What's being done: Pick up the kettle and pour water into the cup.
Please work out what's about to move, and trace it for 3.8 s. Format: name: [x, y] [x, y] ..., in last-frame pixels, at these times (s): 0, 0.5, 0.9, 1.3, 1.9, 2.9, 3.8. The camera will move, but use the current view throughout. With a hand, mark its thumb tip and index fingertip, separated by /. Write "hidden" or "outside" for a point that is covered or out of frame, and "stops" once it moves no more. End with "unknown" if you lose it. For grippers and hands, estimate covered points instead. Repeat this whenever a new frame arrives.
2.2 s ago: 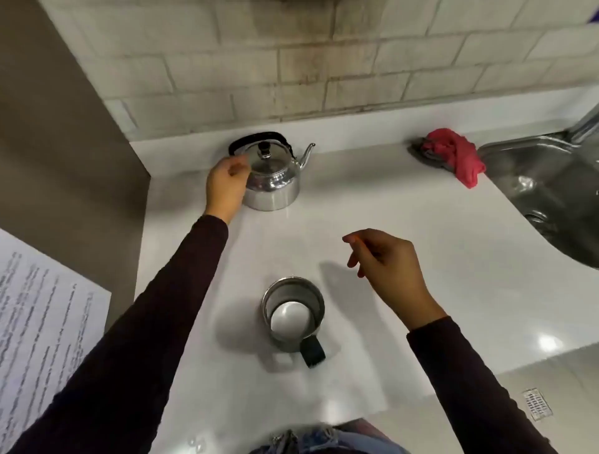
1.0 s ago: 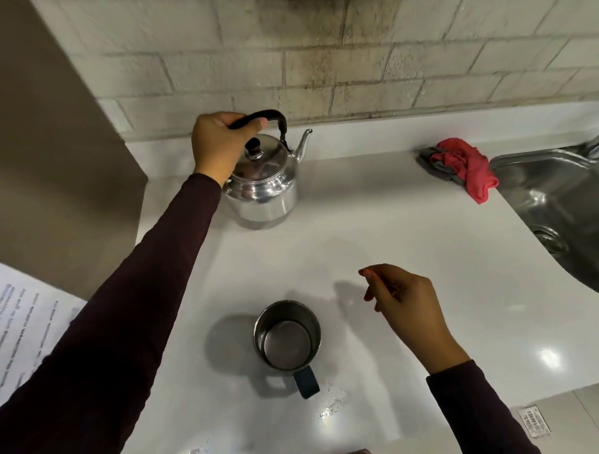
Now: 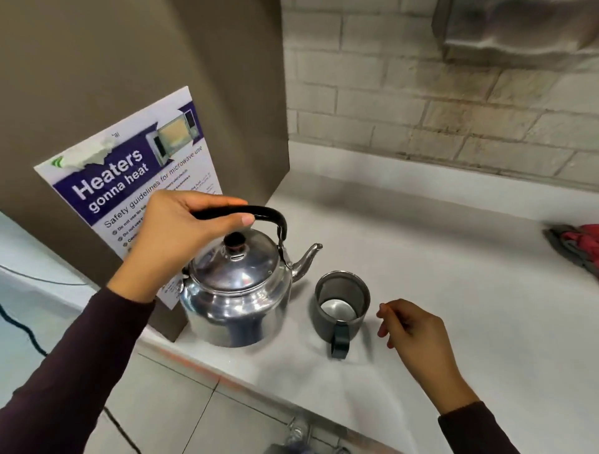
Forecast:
steel kettle with black handle: [237, 290] [235, 322] [243, 325] [238, 317] [225, 318] [215, 315] [205, 316]
left hand: [253, 219]/[248, 196] [265, 254]/[264, 231] [287, 262]/[288, 236] [283, 255]/[290, 238] [276, 259]/[286, 234] [274, 258]/[287, 236] [272, 255]/[284, 238]
right hand: [383, 308]/[378, 322] [342, 345]/[337, 354] [337, 345]/[329, 356] stops

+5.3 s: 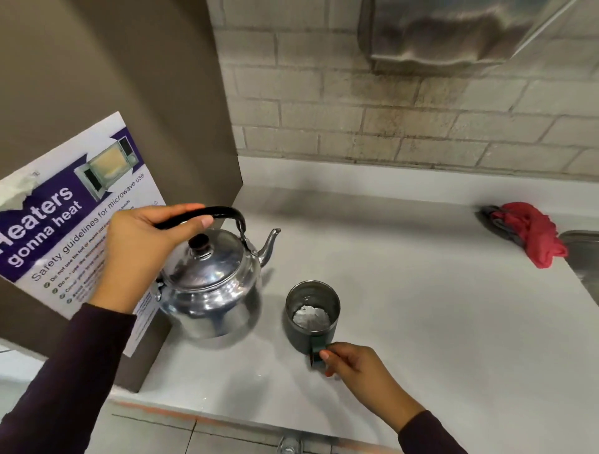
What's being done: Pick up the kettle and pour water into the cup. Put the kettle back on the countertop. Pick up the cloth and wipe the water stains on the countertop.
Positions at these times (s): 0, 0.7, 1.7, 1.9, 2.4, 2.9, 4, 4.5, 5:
steel kettle with black handle: [210, 284] [312, 209] [360, 204] stops
red cloth: [536, 232] [536, 232] [536, 232] [536, 232] [536, 232] [536, 232] [543, 229] [578, 215] [497, 321]
left hand: [211, 221]/[203, 199] [336, 155]/[332, 146] [377, 162]/[376, 160] [355, 162]/[358, 157] [343, 203]/[348, 202] [401, 265]/[421, 275] [520, 301]/[548, 306] [499, 293]/[527, 299] [418, 280]/[447, 283]
right hand: [321, 352]/[314, 364] [380, 306]/[364, 316] [402, 295]/[386, 304] [401, 295]/[386, 303] [397, 302]/[383, 310] [429, 294]/[416, 300] [548, 232]/[550, 231] outside [516, 247]/[520, 253]

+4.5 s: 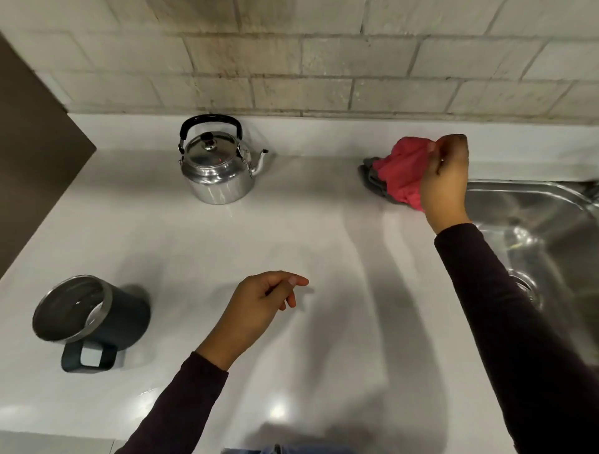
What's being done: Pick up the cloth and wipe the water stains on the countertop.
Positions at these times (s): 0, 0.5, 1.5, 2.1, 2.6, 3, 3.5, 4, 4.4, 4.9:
dark green steel mug: [92, 316] [92, 316] [92, 316] [53, 309] outside outside outside outside [38, 315] [91, 306]
red cloth: [408, 170] [263, 312] [247, 321] [192, 290] [82, 339] [145, 324] [91, 279] [79, 370] [176, 333] [181, 329]
left hand: [292, 275]/[312, 281] [154, 276]/[168, 281] [76, 350]/[83, 358] [42, 337]/[19, 379] outside outside outside outside [10, 353]/outside [71, 338]/[38, 376]
right hand: [436, 147]/[434, 151] [298, 222]/[302, 229] [216, 321]/[240, 292] [183, 279]/[177, 270] [39, 345]/[22, 340] [122, 341]/[109, 327] [65, 284]/[57, 288] [53, 393]/[37, 386] [156, 342]/[149, 333] [174, 316]/[172, 301]

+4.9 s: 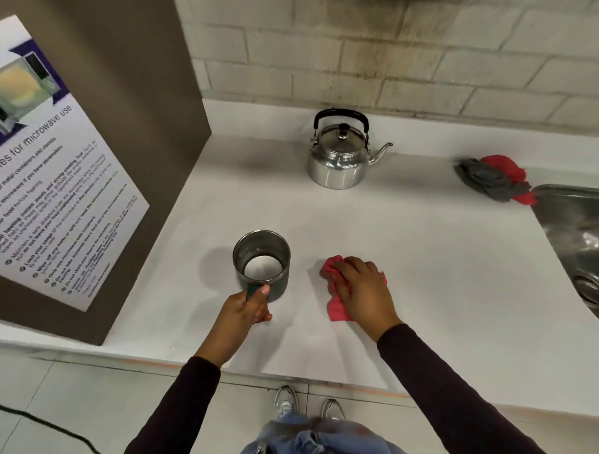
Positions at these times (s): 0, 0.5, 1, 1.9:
red cloth: [344, 288] [334, 289] [350, 301] [543, 233]
left hand: [268, 285]/[255, 312] [256, 288]/[263, 307] [270, 267]/[278, 295] [485, 226]/[504, 245]
right hand: [339, 277]/[332, 265] [331, 274]/[324, 261] [350, 277]/[345, 270] [545, 212]/[538, 210]

